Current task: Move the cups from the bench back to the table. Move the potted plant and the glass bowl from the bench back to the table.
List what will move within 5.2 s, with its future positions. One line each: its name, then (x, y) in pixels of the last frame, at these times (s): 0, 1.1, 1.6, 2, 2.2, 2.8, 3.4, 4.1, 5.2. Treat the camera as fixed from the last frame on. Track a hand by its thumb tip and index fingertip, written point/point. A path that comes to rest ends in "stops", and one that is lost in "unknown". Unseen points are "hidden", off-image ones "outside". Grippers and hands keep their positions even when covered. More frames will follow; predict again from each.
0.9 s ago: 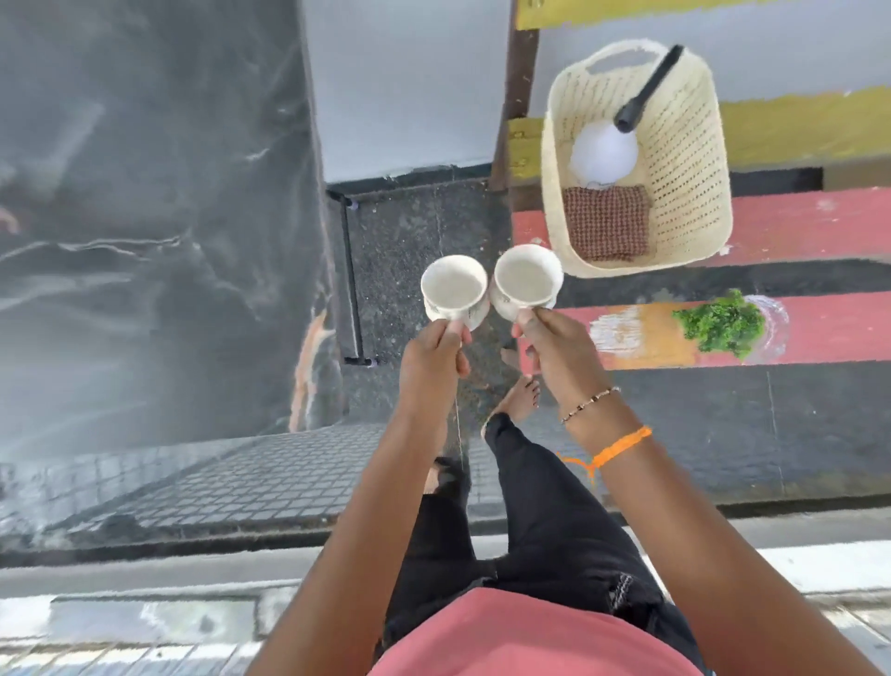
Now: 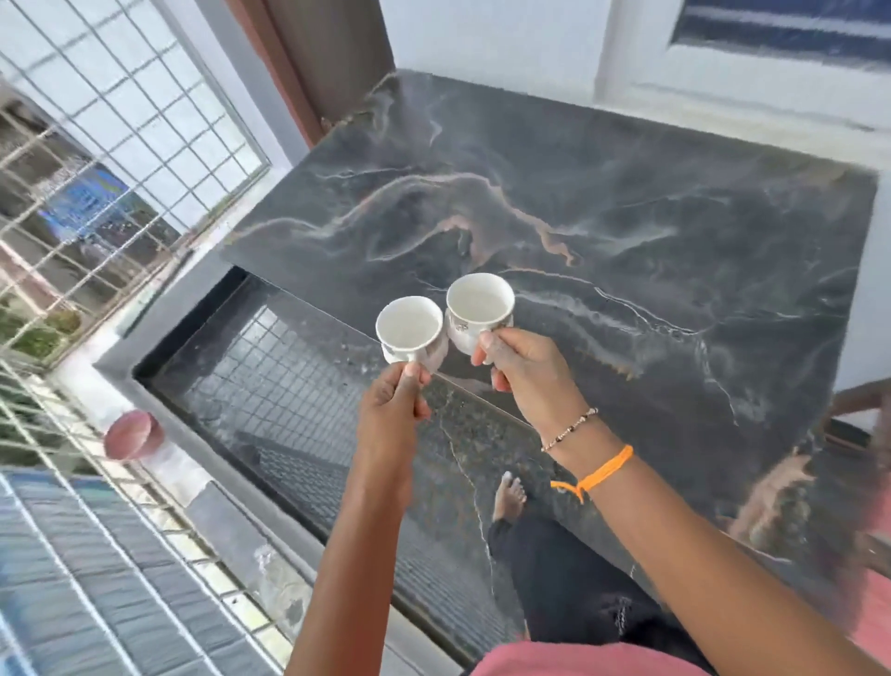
white ceramic cup: (412, 333) (337, 84) (382, 67) stops
white ceramic cup: (479, 311) (371, 88) (411, 74) (420, 72) stops
left hand: (412, 362)/(431, 385) (329, 98)/(327, 106) (372, 79)/(371, 85) (378, 74)/(379, 81) (374, 75)/(379, 82) (394, 134)/(393, 130) (589, 305)/(592, 309) outside outside
right hand: (483, 336)/(478, 366) (363, 110)/(355, 120) (404, 90)/(398, 100) (411, 85)/(407, 96) (408, 86)/(411, 94) (426, 122)/(416, 120) (644, 331)/(620, 313) outside outside

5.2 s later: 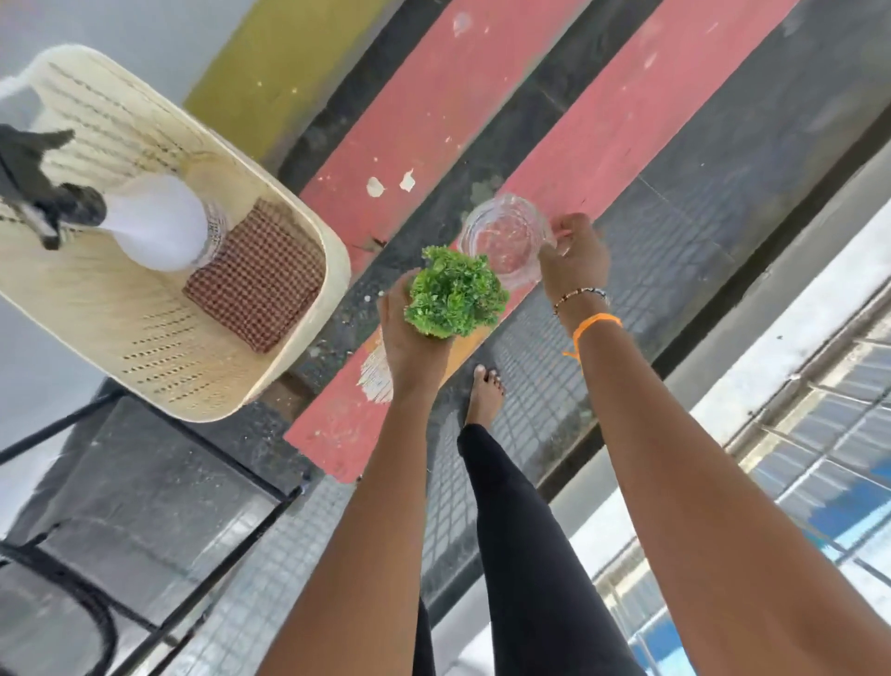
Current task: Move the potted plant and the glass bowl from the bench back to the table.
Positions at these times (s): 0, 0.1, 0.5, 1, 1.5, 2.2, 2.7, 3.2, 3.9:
small green potted plant: (454, 294) (461, 286) (422, 306) outside outside outside outside outside outside
clear glass bowl: (507, 240) (507, 240) (496, 286) (247, 596) outside outside outside outside outside
left hand: (458, 319)/(428, 281) (466, 310)/(442, 276) (437, 350)/(398, 338) (179, 662)/(163, 654) outside outside outside outside outside
right hand: (548, 252)/(550, 229) (548, 250)/(550, 227) (527, 301)/(538, 291) (331, 533)/(337, 555) outside outside outside outside outside

